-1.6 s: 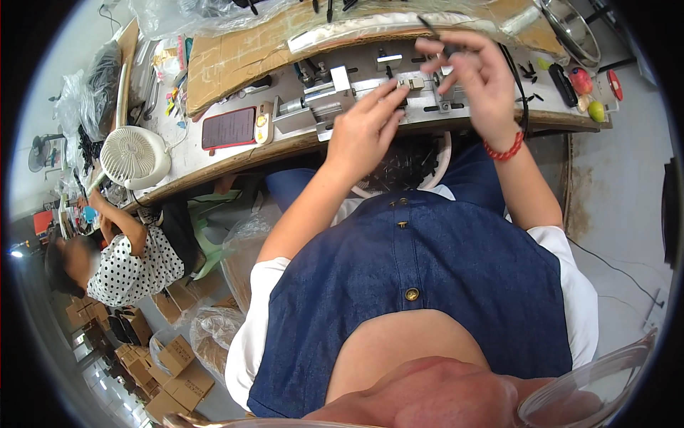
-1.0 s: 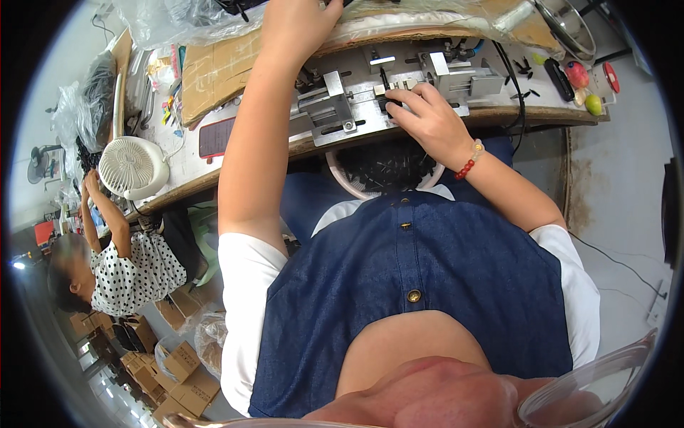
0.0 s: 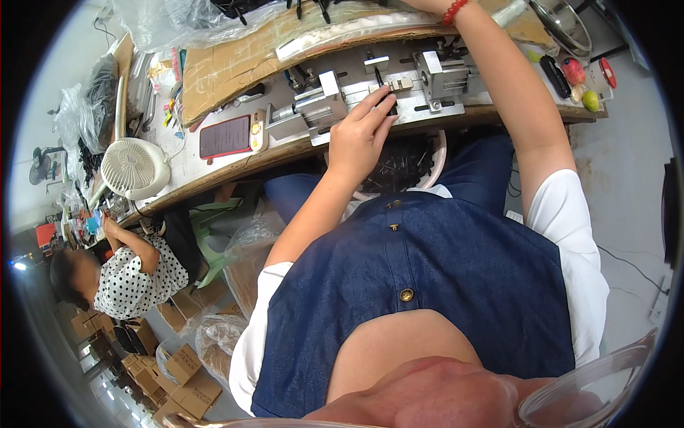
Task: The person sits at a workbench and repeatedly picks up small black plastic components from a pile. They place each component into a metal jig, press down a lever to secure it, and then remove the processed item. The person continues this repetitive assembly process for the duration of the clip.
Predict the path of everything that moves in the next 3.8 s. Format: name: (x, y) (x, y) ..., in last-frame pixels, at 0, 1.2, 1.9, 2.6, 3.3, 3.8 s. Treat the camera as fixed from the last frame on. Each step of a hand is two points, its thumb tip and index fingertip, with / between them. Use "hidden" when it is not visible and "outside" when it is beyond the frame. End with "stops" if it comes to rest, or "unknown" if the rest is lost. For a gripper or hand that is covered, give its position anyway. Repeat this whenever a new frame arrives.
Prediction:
black plastic stemmed component: hidden hidden hidden (466, 6) (382, 85) (396, 123)
left hand: (394, 118)/(394, 100) (323, 4)/(323, 1) (391, 120)/(393, 102) (394, 118)/(394, 96) outside (333, 41)/(331, 17)
right hand: outside (398, 117)/(393, 108) (378, 3)/outside (478, 4)/(468, 1) (401, 119)/(393, 108) (386, 2)/outside

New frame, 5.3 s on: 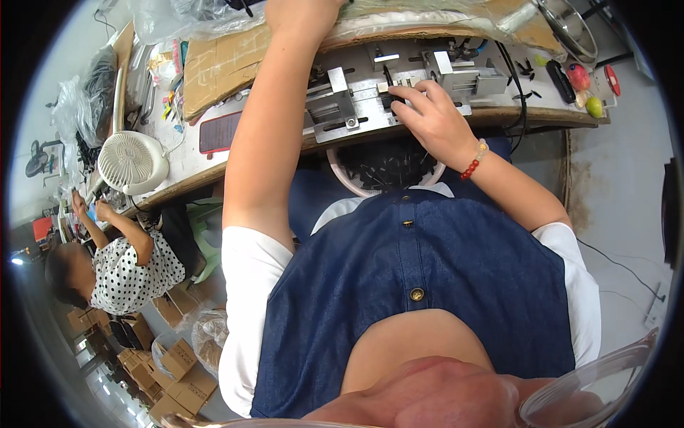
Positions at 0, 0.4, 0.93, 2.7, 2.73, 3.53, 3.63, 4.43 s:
black plastic stemmed component: (390, 82) (396, 110) hidden hidden hidden hidden hidden hidden
black plastic stemmed component: hidden (337, 17) (389, 85) hidden hidden hidden hidden hidden
black plastic stemmed component: hidden hidden hidden (335, 16) (335, 16) (390, 81) (389, 81) hidden
black plastic stemmed component: hidden hidden hidden hidden hidden (447, 12) (445, 15) (391, 82)
left hand: outside (345, 33)/(339, 19) (401, 117)/(402, 102) outside (338, 24)/(336, 5) (401, 117)/(402, 97) (401, 117)/(401, 96) (319, 1)/(302, 1)
right hand: (408, 119)/(399, 106) (401, 62)/(403, 47) outside outside outside (454, 15)/outside (444, 34)/(441, 14) (409, 118)/(400, 107)

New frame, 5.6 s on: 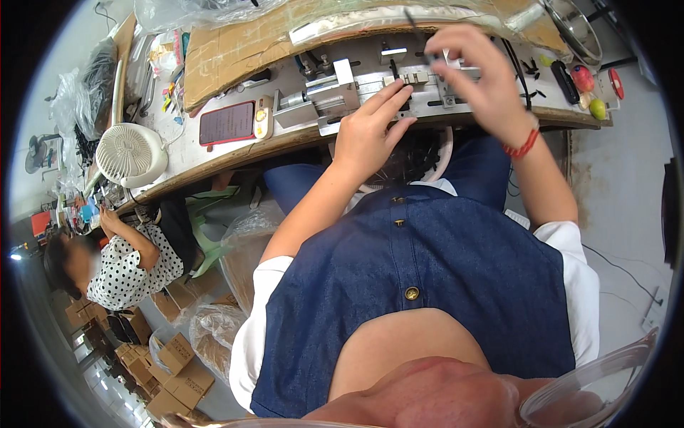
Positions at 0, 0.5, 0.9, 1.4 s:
black plastic stemmed component: (421, 39) (396, 77) (393, 76) hidden
left hand: (407, 116)/(409, 93) (340, 213)/(362, 210) (295, 385)/(305, 371) (308, 398)/(311, 379)
right hand: (436, 67)/(433, 52) (412, 112)/(405, 101) (407, 113)/(401, 101) (418, 175)/(409, 165)

